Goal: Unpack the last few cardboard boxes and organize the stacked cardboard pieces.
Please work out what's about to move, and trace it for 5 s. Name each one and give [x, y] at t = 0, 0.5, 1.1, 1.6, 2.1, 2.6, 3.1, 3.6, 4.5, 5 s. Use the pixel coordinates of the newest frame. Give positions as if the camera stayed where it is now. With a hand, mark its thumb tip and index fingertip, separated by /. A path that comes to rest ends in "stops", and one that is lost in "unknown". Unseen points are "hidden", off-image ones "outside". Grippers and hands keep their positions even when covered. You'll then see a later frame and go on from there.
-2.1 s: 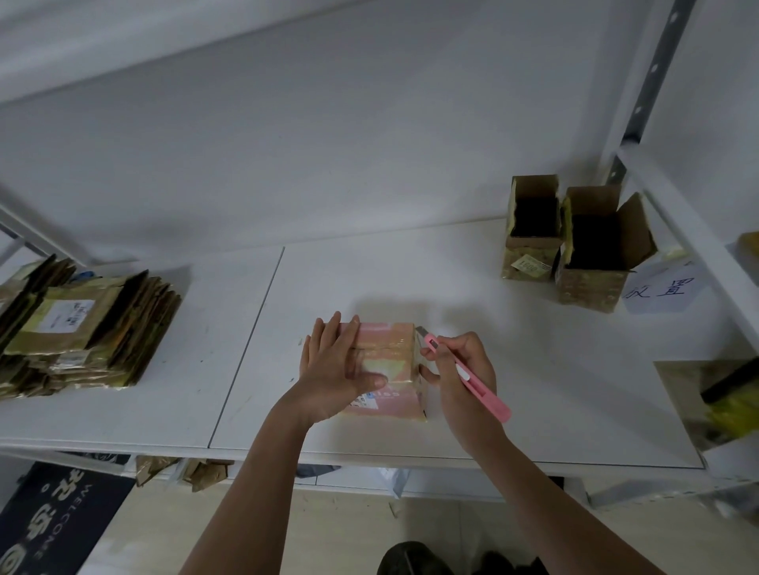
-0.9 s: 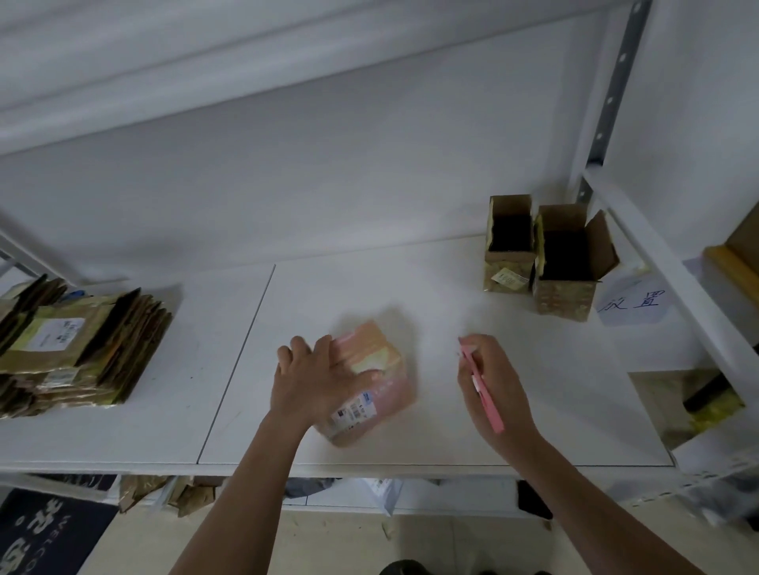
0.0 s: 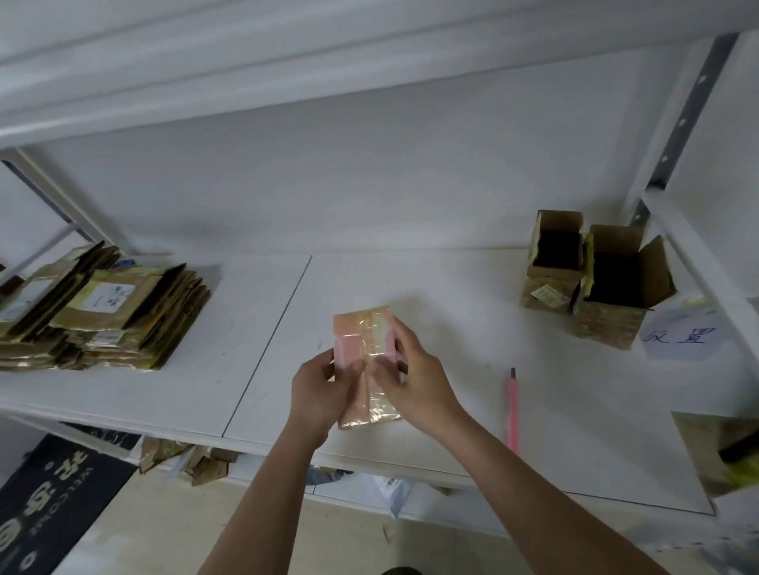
pink cardboard box: [366, 366] [389, 362] [386, 376] [386, 362] [407, 361] [389, 353] [381, 354] [381, 355] [357, 350] [358, 350]
pink utility knife: [512, 410] [512, 410] [512, 410] [512, 410] [512, 410] [512, 410] [503, 414] [496, 368] [469, 349] [454, 363]
left hand: [356, 360]/[360, 358] [369, 365]/[375, 371] [359, 369]/[364, 366] [384, 367]/[352, 330] [372, 351]/[370, 357] [378, 343]/[361, 316] [360, 349]/[357, 314] [369, 388]/[387, 340] [386, 370]/[381, 341] [385, 370]/[380, 343]
right hand: [372, 360]/[387, 308] [384, 373]/[410, 320] [415, 383]/[401, 360] [408, 367]/[407, 309] [423, 370]/[434, 299] [429, 343]/[431, 307] [506, 409]/[497, 381] [480, 378]/[478, 353] [435, 344]/[440, 350] [421, 357]/[424, 361]

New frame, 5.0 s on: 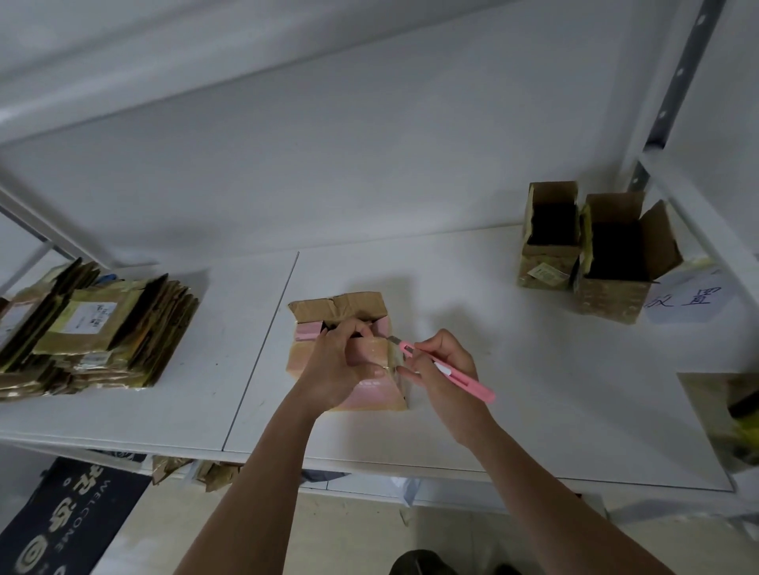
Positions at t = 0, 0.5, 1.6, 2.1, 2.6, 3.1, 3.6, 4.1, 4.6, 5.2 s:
pink cardboard box: [349, 353] [348, 354] [370, 343] [385, 348] [396, 346] [382, 321] [377, 323] [354, 370] [365, 406] [369, 404]
pink utility knife: [446, 370] [452, 364] [489, 387] [500, 385] stops
left hand: [379, 372]/[371, 344] [379, 373]/[371, 345] [379, 370]/[385, 337] [387, 341]/[379, 336] [367, 345]/[373, 348] [351, 358]/[338, 300] [360, 363]/[323, 326] [293, 385]/[285, 363] [302, 438]/[311, 446] [339, 417]/[318, 404]
right hand: [415, 355]/[419, 360] [419, 348]/[423, 351] [497, 379]/[484, 358] [415, 315]/[409, 322] [438, 329]/[428, 337] [447, 308]/[451, 313] [428, 346]/[443, 306] [417, 372]/[382, 332] [391, 439]/[373, 433] [373, 435]/[373, 393]

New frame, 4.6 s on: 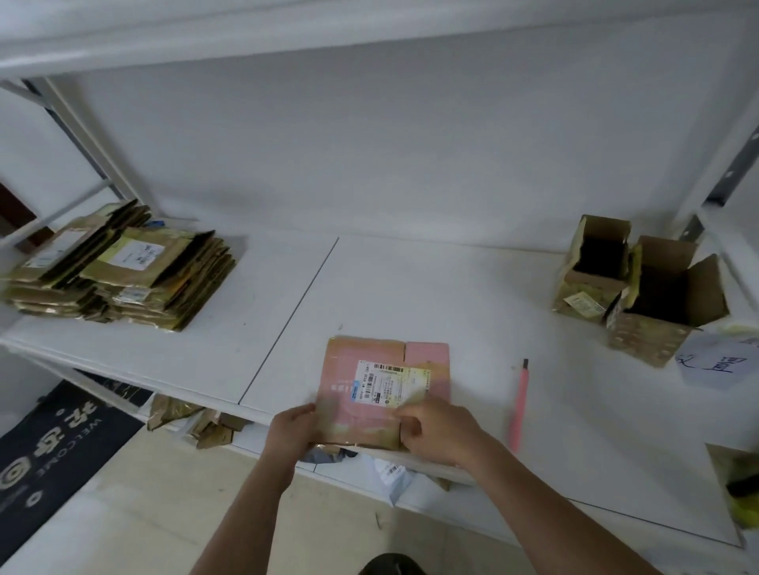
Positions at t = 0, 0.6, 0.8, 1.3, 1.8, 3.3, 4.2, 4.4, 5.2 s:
pink cardboard box: [384, 391] [386, 391] [381, 391] [250, 324] [137, 253] [148, 249] stops
small narrow brown cardboard box: [592, 269] [592, 269] [592, 269] [592, 269] [592, 269] [592, 269] [592, 263] [564, 263] [409, 356]
left hand: [320, 407]/[327, 417] [358, 396]/[338, 381] [326, 386]/[326, 394] [222, 375]/[225, 381] [95, 306]/[83, 277] [251, 301]/[264, 301] [428, 334]/[416, 338] [416, 323]/[404, 333] [383, 310]/[374, 302]
right hand: [408, 426]/[390, 417] [389, 419]/[393, 380] [389, 423]/[392, 382] [260, 355]/[280, 303] [149, 267]/[172, 239] [288, 290]/[306, 263] [546, 294]/[563, 266] [523, 295]/[540, 266] [450, 388]/[441, 391]

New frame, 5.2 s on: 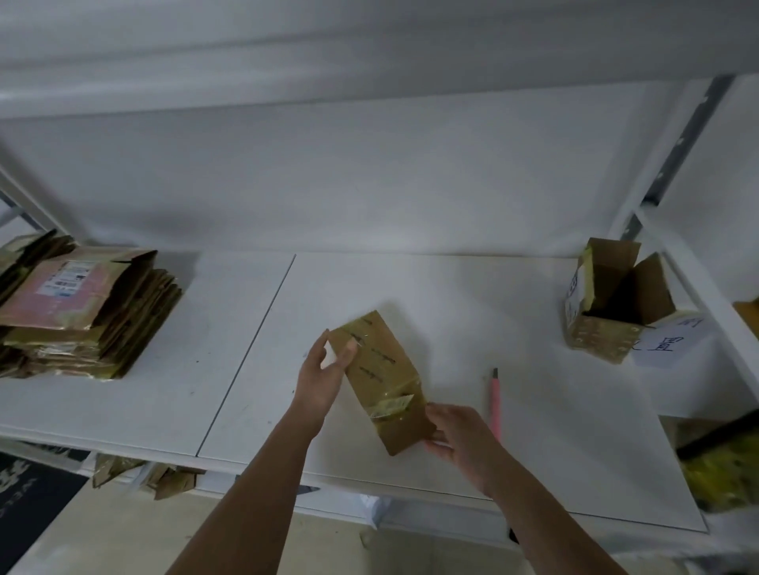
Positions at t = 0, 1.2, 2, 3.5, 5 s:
pink utility knife: [495, 407] [436, 350] [426, 374] [474, 425] [418, 428]
small narrow brown cardboard box: [381, 379] [412, 412] [407, 419] [413, 415] [334, 453]
left hand: [349, 337]/[338, 328] [392, 375]/[378, 376] [383, 379]/[383, 374] [386, 376]/[370, 375] [324, 449]/[298, 404]
right hand: [426, 412]/[416, 416] [409, 347]/[407, 348] [402, 367]/[406, 373] [440, 415]/[450, 425] [390, 407]/[390, 415]

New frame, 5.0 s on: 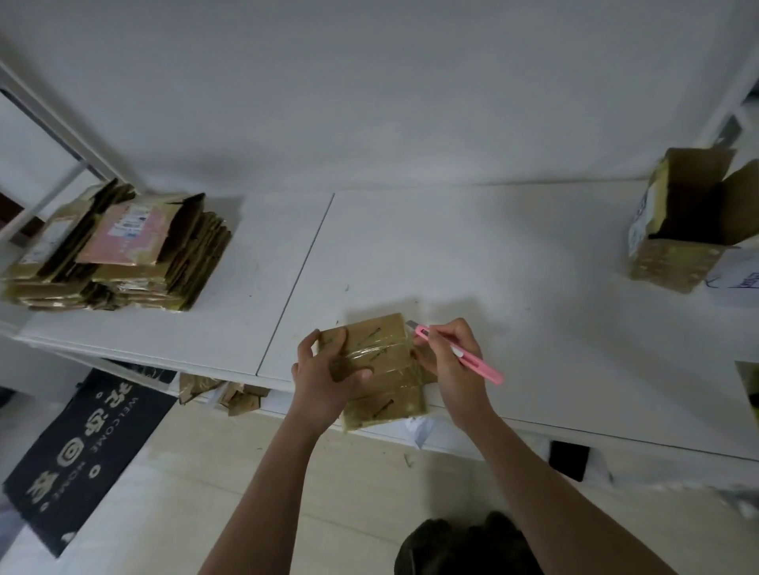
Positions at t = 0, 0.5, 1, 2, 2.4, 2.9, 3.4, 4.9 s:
pink utility knife: [457, 352] [451, 353] [454, 346] [459, 344] [465, 364] [476, 378] [460, 353] [441, 392]
left hand: [366, 370]/[341, 331] [373, 369]/[344, 324] [373, 369]/[345, 325] [369, 370]/[345, 325] [368, 370]/[345, 325] [368, 370]/[345, 325] [368, 369]/[345, 325] [364, 332]/[313, 312]
right hand: [429, 332]/[429, 340] [421, 331]/[421, 337] [424, 328]/[424, 338] [429, 326]/[429, 337] [432, 347]/[433, 355] [434, 360]/[438, 369] [428, 336]/[428, 343] [413, 363]/[414, 366]

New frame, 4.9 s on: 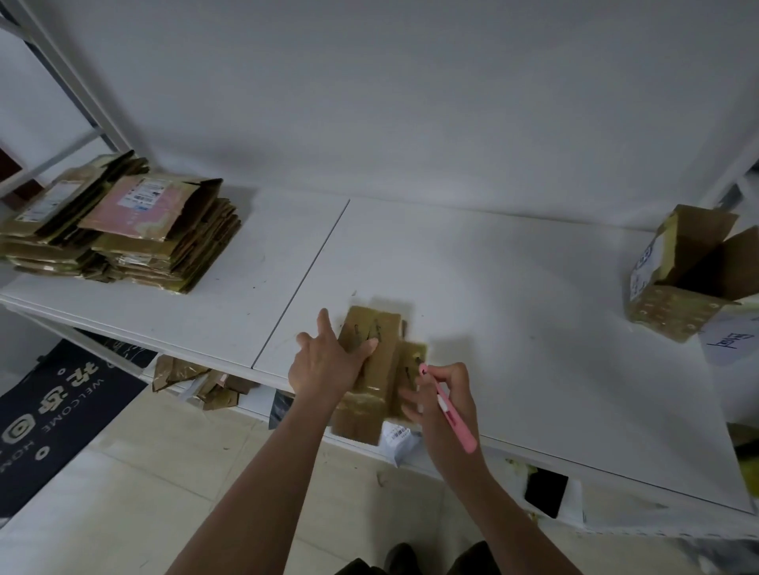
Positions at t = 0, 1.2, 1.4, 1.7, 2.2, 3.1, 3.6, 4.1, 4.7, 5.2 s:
pink utility knife: [447, 407] [456, 367] [455, 365] [454, 360] [452, 380] [491, 392] [455, 387] stops
small narrow brown cardboard box: [372, 370] [372, 354] [372, 354] [374, 354] [374, 354] [377, 356] [374, 356] [352, 378] [350, 382] [355, 369]
left hand: [374, 338]/[324, 311] [373, 364]/[356, 319] [374, 363]/[356, 319] [375, 363]/[357, 320] [374, 362]/[357, 322] [377, 364]/[356, 321] [380, 367]/[343, 319] [334, 360]/[304, 340] [329, 368]/[307, 353] [331, 369]/[308, 353]
right hand: [423, 374]/[424, 377] [429, 347]/[429, 351] [430, 344]/[430, 348] [428, 342]/[429, 350] [423, 356]/[427, 366] [474, 362]/[470, 354] [416, 331]/[401, 303] [354, 360]/[360, 337] [337, 350]/[357, 347] [377, 324]/[386, 341]

